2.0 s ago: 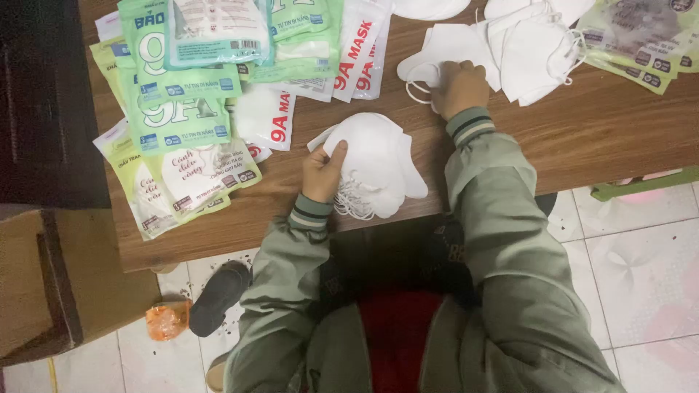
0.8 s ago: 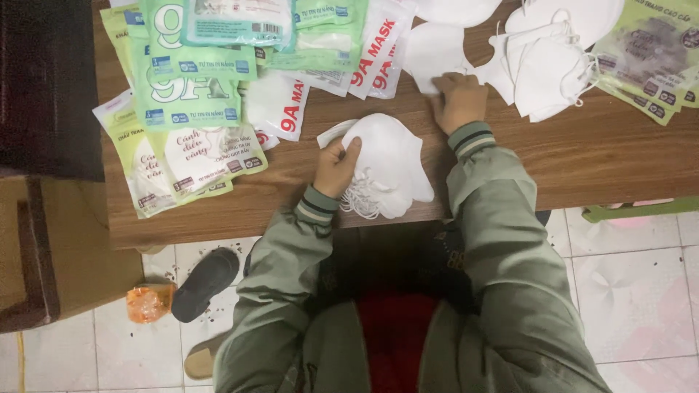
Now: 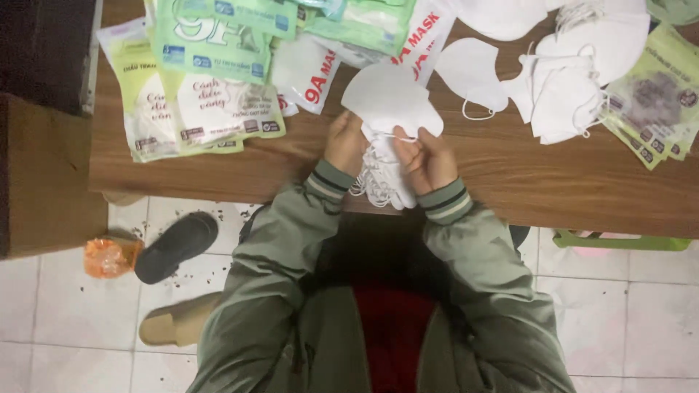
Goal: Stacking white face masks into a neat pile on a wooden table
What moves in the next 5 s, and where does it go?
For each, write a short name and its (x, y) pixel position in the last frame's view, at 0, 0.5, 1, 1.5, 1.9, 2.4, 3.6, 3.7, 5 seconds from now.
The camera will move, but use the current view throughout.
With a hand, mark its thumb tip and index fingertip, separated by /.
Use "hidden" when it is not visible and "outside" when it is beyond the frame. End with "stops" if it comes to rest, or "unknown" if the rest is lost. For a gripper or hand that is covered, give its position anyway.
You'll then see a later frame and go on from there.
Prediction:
fanned stack of white masks: (384, 164) (372, 156) (373, 159) (380, 149) (380, 155) (380, 150) (484, 93) (491, 97) (491, 97)
neat stack of white masks: hidden hidden hidden hidden hidden hidden (368, 117) (374, 119) (396, 146)
white face mask: (391, 100) (385, 109) (376, 105) (378, 101) (374, 100) hidden hidden hidden hidden
white face mask: (472, 72) (472, 72) (470, 68) (467, 71) (424, 84) (367, 103) (368, 117) (374, 119) hidden
left hand: (363, 102)/(374, 112) (342, 96)/(359, 96) (336, 88)/(353, 93) (340, 85)/(355, 85) (337, 87)/(352, 84) (361, 93)/(358, 88) (347, 83)/(354, 89) (357, 86)/(362, 93) (374, 102)/(391, 115)
right hand: (416, 131)/(418, 131) (403, 144)/(405, 140) (468, 94)/(485, 75) (476, 90)/(481, 88) (443, 99)/(452, 97) (366, 172)/(370, 142) (451, 122)/(465, 80) (435, 107)/(438, 82) (415, 113)/(419, 107)

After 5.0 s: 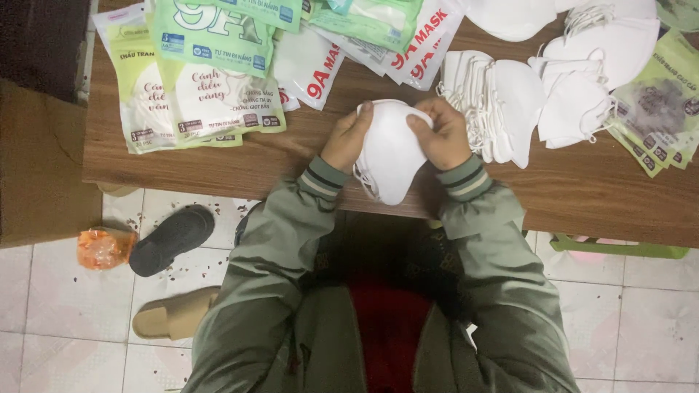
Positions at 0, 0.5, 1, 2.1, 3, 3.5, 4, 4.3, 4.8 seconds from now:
white face mask: (518, 107) (517, 86) (522, 70) (394, 143) (403, 158) (397, 144) (394, 143) (392, 144) hidden
white face mask: hidden hidden hidden (516, 111) (516, 111) (512, 91) (485, 108) (475, 108) (417, 132)
left hand: (367, 103)/(385, 116) (382, 111)/(387, 116) (378, 111)/(383, 116) (366, 102)/(382, 108) (395, 136)/(401, 119) (382, 123)/(390, 115) (383, 122)/(389, 115) (384, 122)/(388, 115) (380, 109)/(386, 110)
right hand: (409, 115)/(414, 110) (506, 92)/(510, 83) (526, 90)/(530, 80) (397, 123)/(412, 97) (409, 115)/(413, 101) (494, 108)/(497, 104) (487, 92)/(491, 93) (464, 111)/(503, 77) (430, 114)/(435, 102)

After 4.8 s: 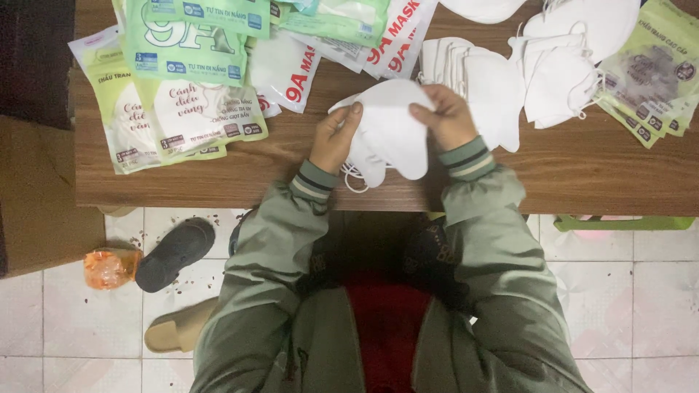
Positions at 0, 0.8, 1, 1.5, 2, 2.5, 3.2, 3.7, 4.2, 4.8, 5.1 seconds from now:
neat stack of white masks: (366, 147) (370, 137) (371, 136) (371, 136) (369, 135) (369, 142) (373, 136) (374, 136) (370, 138) (376, 141) (378, 142)
white face mask: (393, 126) (375, 134) (375, 132) (376, 132) (371, 132) hidden hidden hidden hidden hidden hidden
white face mask: (494, 93) (488, 75) (483, 76) (464, 96) (453, 98) (387, 133) (378, 134) (379, 134) hidden hidden hidden
white face mask: hidden hidden hidden hidden hidden (496, 91) (496, 91) (492, 81) (380, 130) (378, 139) (380, 140)
right hand: (407, 105)/(412, 92) (470, 103)/(477, 96) (458, 109)/(464, 98) (451, 100)/(496, 61) (463, 85)/(476, 73) (399, 110)/(407, 103) (453, 89)/(454, 78) (477, 103)/(481, 94) (381, 137)/(384, 133) (383, 116)/(398, 86) (382, 120)/(393, 93)

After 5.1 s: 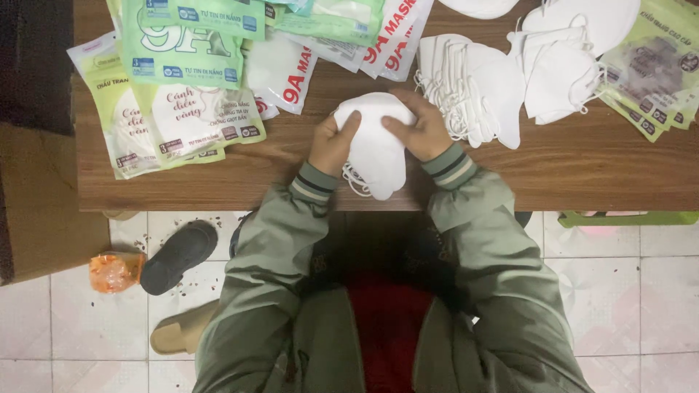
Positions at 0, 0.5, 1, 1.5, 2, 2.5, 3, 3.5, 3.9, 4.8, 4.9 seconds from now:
white face mask: (495, 92) (490, 74) (445, 79) (378, 135) (382, 138) hidden hidden hidden hidden hidden hidden
white face mask: hidden hidden hidden (489, 87) (491, 70) (384, 116) (377, 136) (378, 142) (381, 142) hidden hidden
white face mask: hidden hidden hidden hidden hidden (484, 88) (484, 88) (484, 88) (485, 70) (373, 124) (372, 130)
right hand: (379, 119)/(390, 92) (481, 106)/(488, 84) (440, 95)/(443, 92) (386, 129)/(382, 116) (480, 92)/(485, 84) (394, 123)/(401, 121) (391, 114)/(408, 89) (388, 123)/(396, 99) (462, 95)/(473, 72) (386, 127)/(382, 122) (366, 144)/(365, 139)

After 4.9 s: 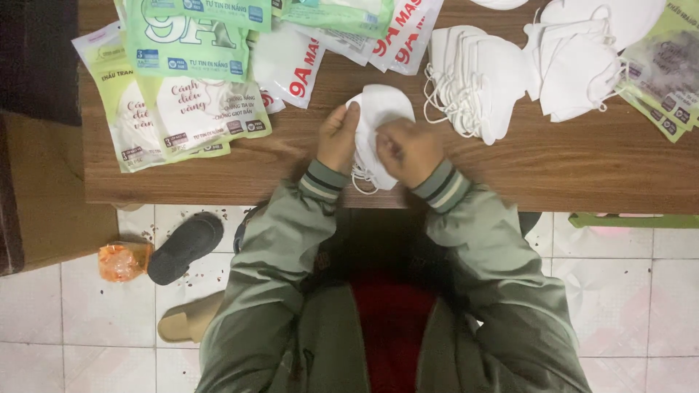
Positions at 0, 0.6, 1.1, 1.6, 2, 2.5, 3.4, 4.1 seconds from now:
white face mask: (500, 85) (500, 85) (500, 85) (500, 85) (504, 64) (502, 66) (404, 171) (415, 118)
left hand: (356, 106)/(363, 103) (359, 106)/(364, 102) (360, 106)/(359, 102) (369, 116)/(375, 104) (365, 114)/(369, 102) (366, 114)/(371, 103) (393, 138)/(385, 115) (354, 105)/(352, 92)
right hand: (377, 139)/(376, 134) (365, 135)/(365, 127) (382, 119)/(394, 86) (411, 102)/(411, 87) (477, 98)/(483, 73) (485, 91)/(494, 88) (392, 138)/(388, 130) (440, 105)/(441, 93)

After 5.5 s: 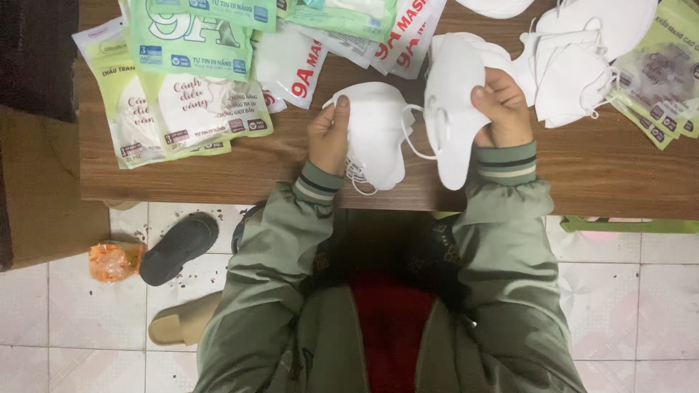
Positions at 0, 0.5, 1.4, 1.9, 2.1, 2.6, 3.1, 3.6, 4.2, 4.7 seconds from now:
white face mask: (453, 109) (388, 142) (385, 141) (384, 142) (385, 142) (383, 140) hidden hidden hidden hidden
white face mask: hidden (494, 76) (494, 76) (492, 71) (492, 73) (492, 78) (380, 131) (381, 140) stops
white face mask: hidden hidden hidden hidden hidden hidden (486, 85) (486, 85) (485, 68) (474, 73)
left hand: (344, 100)/(359, 102) (362, 103)/(380, 120) (368, 118)/(362, 102) (368, 119)/(371, 110) (369, 121)/(371, 111) (365, 116)/(369, 106) (364, 103)/(369, 111) (363, 107)/(367, 107) (349, 103)/(362, 107) (352, 103)/(365, 109)
right hand: (477, 91)/(471, 73) (405, 119)/(408, 106) (452, 87)/(454, 72) (464, 108)/(479, 83) (475, 106)/(482, 87) (494, 84)/(495, 89) (376, 150)/(377, 149) (396, 118)/(410, 100) (459, 108)/(472, 85) (477, 83)/(482, 85)

